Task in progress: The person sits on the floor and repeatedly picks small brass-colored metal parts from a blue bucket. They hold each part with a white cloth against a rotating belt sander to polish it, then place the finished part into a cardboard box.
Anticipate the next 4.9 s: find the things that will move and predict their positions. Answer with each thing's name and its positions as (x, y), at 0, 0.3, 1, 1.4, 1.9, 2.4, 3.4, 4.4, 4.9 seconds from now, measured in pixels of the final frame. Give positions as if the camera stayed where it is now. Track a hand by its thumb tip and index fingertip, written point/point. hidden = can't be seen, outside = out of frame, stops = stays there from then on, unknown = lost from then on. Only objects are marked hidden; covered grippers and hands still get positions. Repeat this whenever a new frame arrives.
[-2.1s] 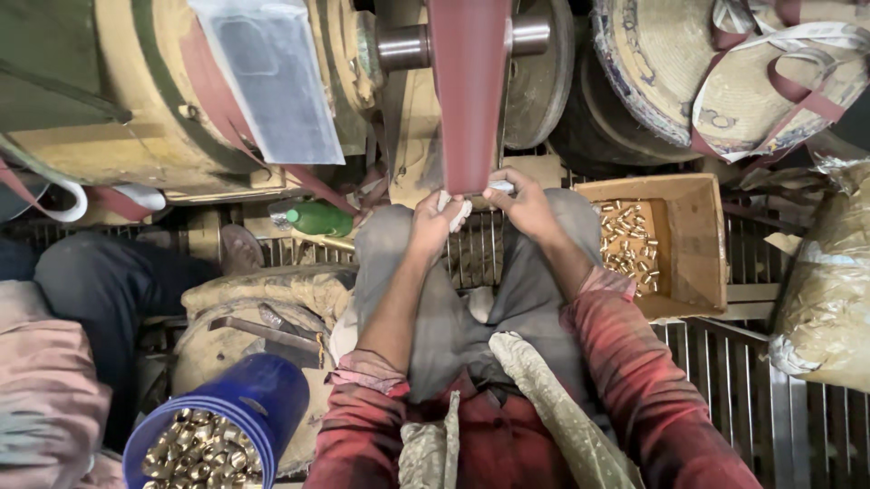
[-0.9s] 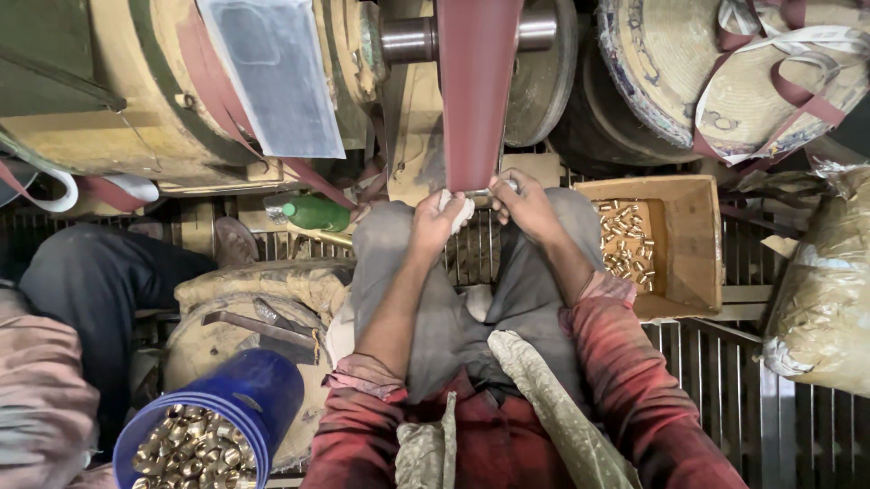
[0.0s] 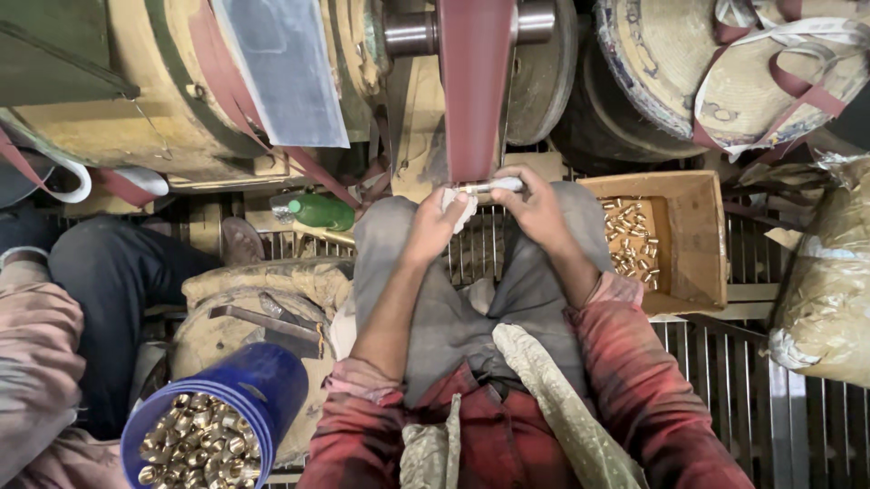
white cloth: (462, 208) (462, 205) (460, 204) (462, 208) (464, 204) (464, 205) (437, 265) (428, 259) (419, 259)
gray metal holder rod: (504, 183) (503, 180) (493, 184) (504, 185) (507, 179) (493, 182) (496, 267) (552, 238) (649, 249)
small brass fitting: (470, 189) (471, 187) (469, 185) (469, 188) (473, 186) (469, 185) (465, 272) (539, 218) (640, 226)
left hand: (467, 193)/(468, 191) (467, 185)/(469, 189) (463, 183)/(469, 190) (468, 192)/(468, 192) (470, 187)/(472, 184) (469, 184)/(474, 185) (453, 267)/(455, 248) (424, 241)/(433, 232) (417, 243)/(425, 235)
right hand: (493, 191)/(496, 177) (489, 179)/(489, 175) (494, 156)/(488, 185) (492, 190)/(494, 178) (490, 172)/(487, 175) (493, 163)/(485, 178) (507, 250)/(490, 253) (572, 218)/(541, 243) (687, 243)/(645, 262)

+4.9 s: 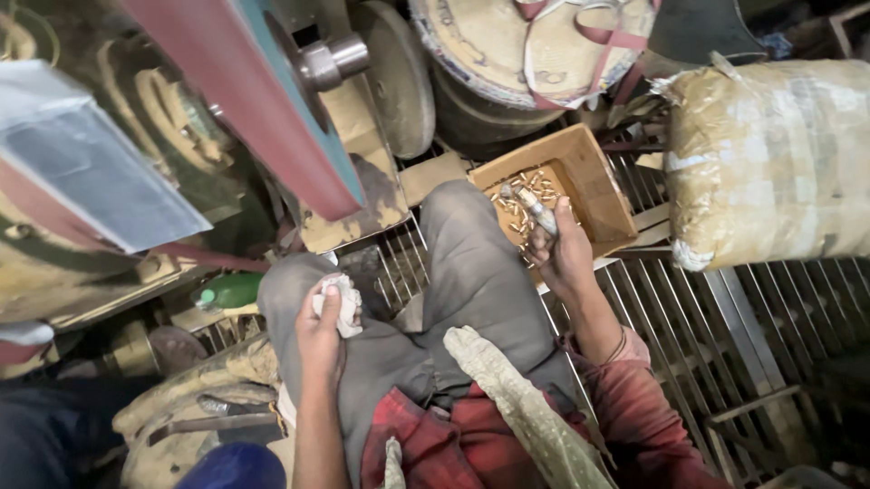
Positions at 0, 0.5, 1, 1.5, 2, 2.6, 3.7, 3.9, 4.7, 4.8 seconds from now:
white cloth: (341, 303) (343, 303) (351, 305) (363, 326) (355, 322) (311, 353) (258, 426) (284, 391) (338, 355) (338, 347)
gray metal holder rod: (541, 215) (576, 234) (566, 214) (391, 296) (381, 291) (378, 294) (358, 340) (365, 333) (366, 285) (356, 287)
left hand: (332, 289)/(339, 277) (334, 288)/(341, 278) (359, 300)/(350, 280) (358, 334)/(342, 280) (342, 333)/(323, 311) (228, 384)/(245, 355) (197, 453)/(204, 405) (245, 411)/(244, 373) (255, 392)/(234, 386) (260, 389)/(242, 373)
right hand: (569, 198)/(543, 227) (560, 223)/(562, 239) (545, 218)/(554, 220) (363, 311)/(352, 291) (358, 307)/(360, 301) (360, 312)/(352, 308) (341, 364)/(317, 344) (351, 356)/(337, 327) (348, 308)/(343, 302) (335, 307)/(331, 299)

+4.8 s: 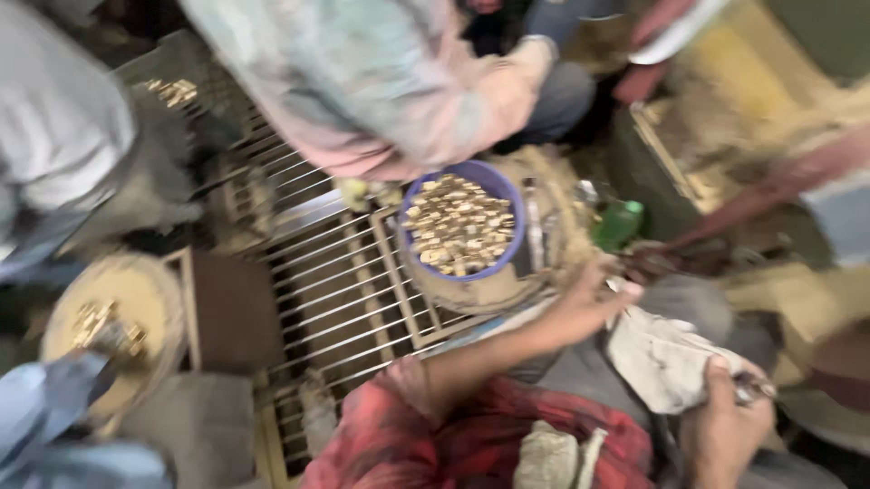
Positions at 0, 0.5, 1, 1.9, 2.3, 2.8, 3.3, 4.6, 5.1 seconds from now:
white cloth: (666, 360) (639, 316) (634, 284) (460, 221) hidden hidden hidden (439, 208) (474, 224)
gray metal holder rod: (748, 390) (694, 324) (682, 310) (658, 313) (657, 311) (659, 316) stops
left hand: (636, 292)/(626, 265) (638, 292)/(630, 281) (622, 262)/(597, 237) (473, 226)/(466, 199) (437, 234)/(423, 218) (444, 250)/(441, 226) (502, 242)/(505, 216) (450, 204)/(443, 190) (442, 231)/(443, 221)
right hand: (717, 363)/(719, 357) (662, 301)/(676, 288) (654, 293)/(658, 291) (641, 293)/(639, 293) (637, 295)/(635, 292) (641, 300)/(638, 296) stops

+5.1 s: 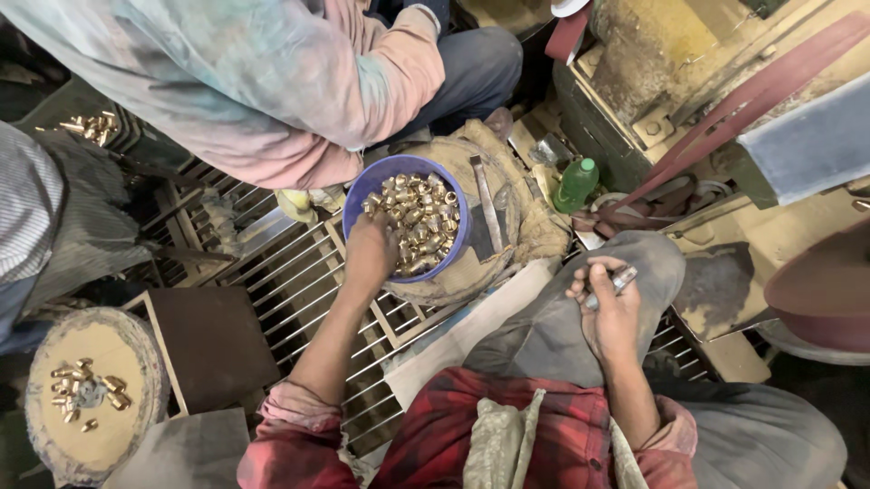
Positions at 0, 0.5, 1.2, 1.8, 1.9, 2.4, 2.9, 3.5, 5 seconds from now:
white cloth: (419, 221) (459, 234) (649, 349) (671, 356) (676, 336) (631, 293) (595, 258) (680, 329) (714, 311)
gray metal holder rod: (618, 283) (604, 298) (707, 385) (674, 388) (682, 385) (702, 393) (718, 399) (733, 392) (773, 351)
small brass fitting: hidden (489, 240) (689, 355) (683, 370) (683, 364) (700, 370) (723, 368) (707, 353) (743, 320)
left hand: (392, 231)/(392, 220) (481, 228)/(482, 220) (682, 346)/(685, 343) (682, 382)/(699, 372) (686, 352)/(700, 337) (617, 268)/(630, 249) (594, 273)/(605, 244) (693, 352)/(700, 340) (740, 315)/(742, 318)
right hand: (597, 270)/(595, 263) (572, 281)/(576, 275) (677, 367)/(713, 352) (640, 375)/(677, 342) (656, 373)/(691, 353) (695, 377)/(692, 371) (708, 382)/(726, 369) (708, 379)/(729, 368) (762, 339)/(772, 331)

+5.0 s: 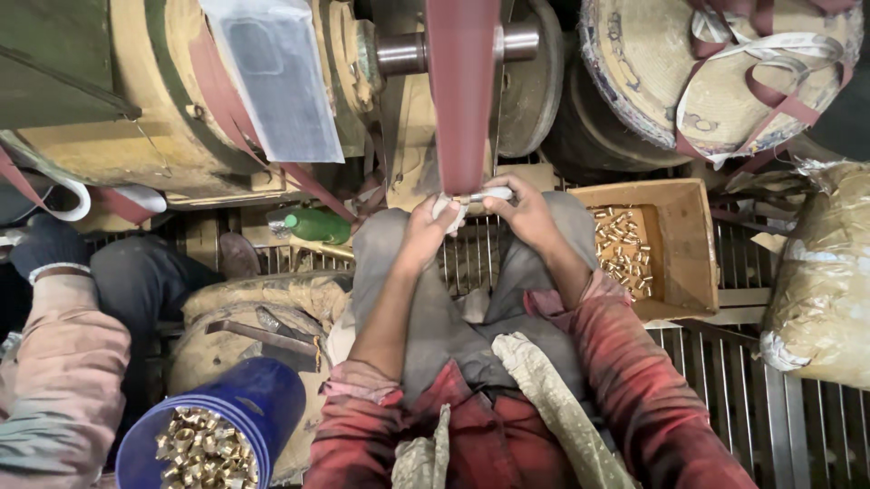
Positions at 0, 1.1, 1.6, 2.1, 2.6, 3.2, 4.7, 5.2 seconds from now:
white cloth: (449, 213) (453, 214) (453, 212) (452, 214) (453, 212) (450, 220) (447, 229) (408, 259)
gray metal holder rod: (495, 194) (498, 192) (497, 191) (496, 195) (501, 190) (494, 202) (497, 226) (555, 259)
small brass fitting: (464, 198) (468, 201) (466, 198) (464, 201) (468, 200) (463, 204) (466, 220) (544, 230)
left hand: (459, 199)/(465, 195) (460, 195)/(467, 194) (461, 193)/(466, 192) (460, 201)/(466, 198) (461, 196)/(466, 191) (457, 207)/(461, 201) (457, 223)/(461, 212) (412, 257)/(413, 236)
right hand: (481, 198)/(481, 185) (482, 191)/(481, 185) (481, 190)/(480, 182) (486, 201)/(488, 187) (486, 182)/(482, 186) (483, 208)/(485, 194) (487, 225)/(485, 231) (570, 235)/(536, 256)

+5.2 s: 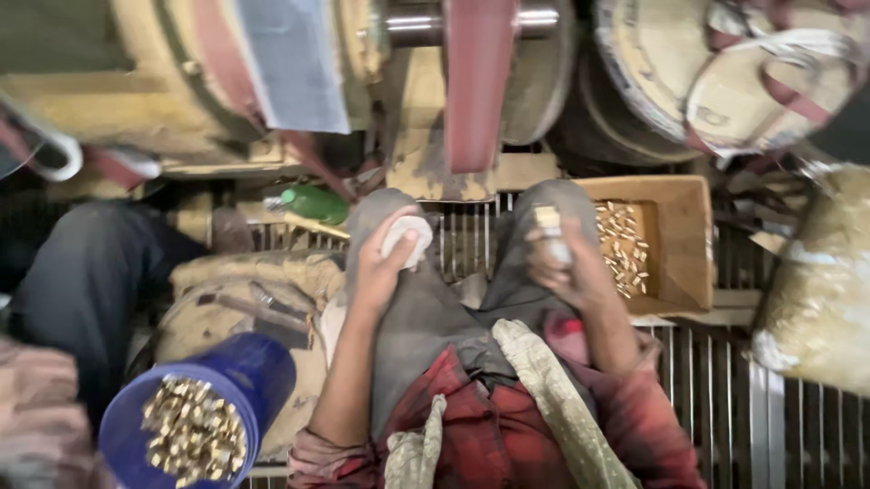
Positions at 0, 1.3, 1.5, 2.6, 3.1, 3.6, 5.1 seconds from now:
white cloth: (408, 239) (129, 415) (221, 361) hidden hidden hidden (455, 197)
gray metal holder rod: (556, 247) (647, 229) (579, 229) (406, 286) (412, 271) (420, 251) (498, 178)
small brass fitting: hidden hidden (253, 337) hidden hidden (402, 245) (467, 183)
left hand: (412, 237)/(414, 216) (157, 393)/(137, 389) (256, 350)/(237, 332) unknown
right hand: (572, 223)/(537, 243) (637, 239)/(638, 229) (569, 249)/(580, 220) (407, 301)/(400, 287) (397, 286)/(393, 280) (434, 255)/(420, 251) (484, 177)/(483, 169)

